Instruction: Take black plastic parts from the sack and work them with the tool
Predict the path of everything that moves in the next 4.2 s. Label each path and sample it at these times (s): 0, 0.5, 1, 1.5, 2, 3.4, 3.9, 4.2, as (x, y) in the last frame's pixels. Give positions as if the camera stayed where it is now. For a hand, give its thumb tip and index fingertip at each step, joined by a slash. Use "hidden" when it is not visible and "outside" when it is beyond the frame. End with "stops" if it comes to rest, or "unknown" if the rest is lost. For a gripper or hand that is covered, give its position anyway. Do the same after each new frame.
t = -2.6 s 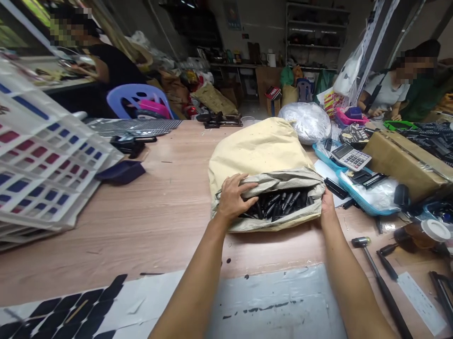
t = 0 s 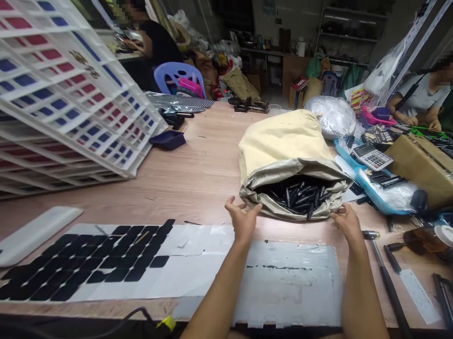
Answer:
cream woven sack of black parts: (289, 165) (290, 164) (288, 163) (290, 184) (292, 181) (292, 184) stops
small yellow-tipped mallet: (383, 270) (383, 270) (383, 270) (383, 270) (383, 270) (387, 276) (387, 297) (376, 305)
black plastic part: hidden hidden hidden hidden hidden (299, 260) (287, 275) (294, 280)
left hand: (261, 203)/(236, 196) (294, 217)/(292, 206) (282, 211)/(283, 208) (274, 232)/(277, 226) (275, 232)/(276, 229) (296, 265)/(300, 258) (287, 281)/(288, 270) (294, 284)/(295, 276)
right hand: (333, 211)/(337, 203) (299, 163)/(295, 156) (302, 152)/(298, 159) (302, 179)/(298, 186) (294, 244)/(292, 231) (374, 281)/(378, 266) (379, 290)/(378, 280) unknown

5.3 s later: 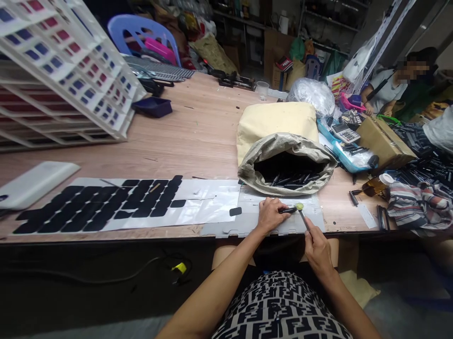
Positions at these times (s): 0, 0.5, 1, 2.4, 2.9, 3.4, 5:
small yellow-tipped mallet: (307, 227) (334, 212) (334, 210) (335, 211) (309, 218) (304, 219) (345, 211)
black plastic part: (287, 210) (295, 239) hidden hidden hidden hidden hidden
left hand: (290, 213)/(289, 209) (294, 242)/(295, 236) (275, 246)/(273, 246) (290, 209)/(289, 202) stops
right hand: (309, 232)/(305, 216) (330, 211)/(330, 201) (329, 211)/(330, 201) (332, 210)/(333, 202) (310, 222)/(305, 211) (309, 224)/(303, 211) (337, 213)/(337, 204)

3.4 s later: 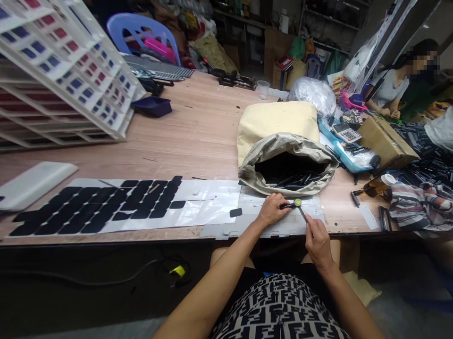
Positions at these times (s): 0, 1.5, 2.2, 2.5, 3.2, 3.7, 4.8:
small yellow-tipped mallet: (306, 222) (340, 215) (341, 214) (341, 213) (341, 213) (342, 212) (304, 225)
right hand: (310, 226)/(305, 213) (338, 214)/(339, 205) (339, 213)/(339, 204) (339, 212)/(340, 204) (339, 213)/(339, 203) (340, 211)/(340, 204) (307, 227)/(302, 215)

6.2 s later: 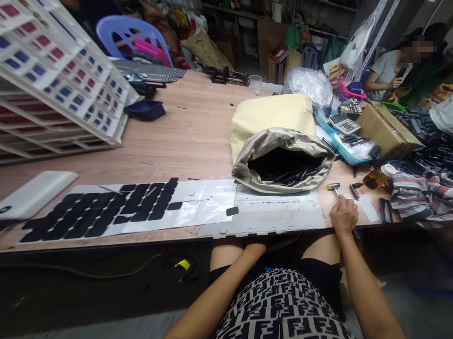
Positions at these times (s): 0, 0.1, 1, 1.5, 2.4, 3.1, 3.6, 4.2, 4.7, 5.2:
small yellow-tipped mallet: (342, 206) (342, 205) (341, 207) (342, 206) (297, 217) (316, 210) (336, 206) stops
black plastic part: hidden hidden hidden (278, 175) (281, 202) (285, 202) (300, 256) hidden hidden hidden
right hand: (339, 204)/(340, 196) (339, 204)/(340, 196) (339, 205)/(340, 197) (339, 205)/(340, 197) (299, 219)/(293, 208) (318, 212)/(314, 202) (335, 205)/(334, 198) stops

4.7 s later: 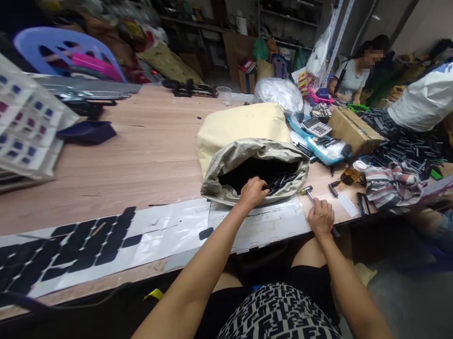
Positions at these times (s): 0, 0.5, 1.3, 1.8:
small yellow-tipped mallet: (317, 207) (317, 207) (274, 231) (277, 229)
black plastic part: hidden (267, 247) (259, 217) (258, 218)
left hand: (266, 189)/(267, 187) (264, 251)/(269, 246) (261, 221)/(258, 216) (261, 221)/(259, 215)
right hand: (315, 208)/(314, 199) (315, 207)/(314, 199) (276, 231)/(269, 222) (279, 231)/(272, 220)

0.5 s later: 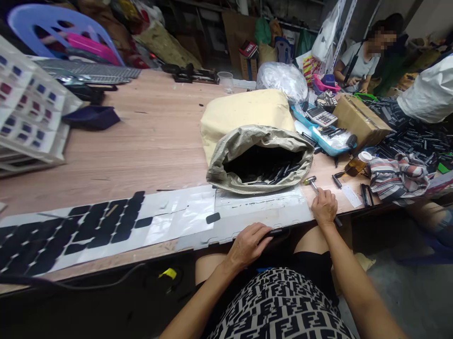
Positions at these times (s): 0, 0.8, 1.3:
small yellow-tipped mallet: (321, 197) (279, 217) (281, 216)
black plastic part: (272, 233) (264, 204) (263, 205)
left hand: (269, 236)/(274, 231) (266, 208)/(263, 204) (265, 208)/(264, 203)
right hand: (319, 197)/(318, 190) (281, 218)/(273, 209) (284, 217)/(277, 207)

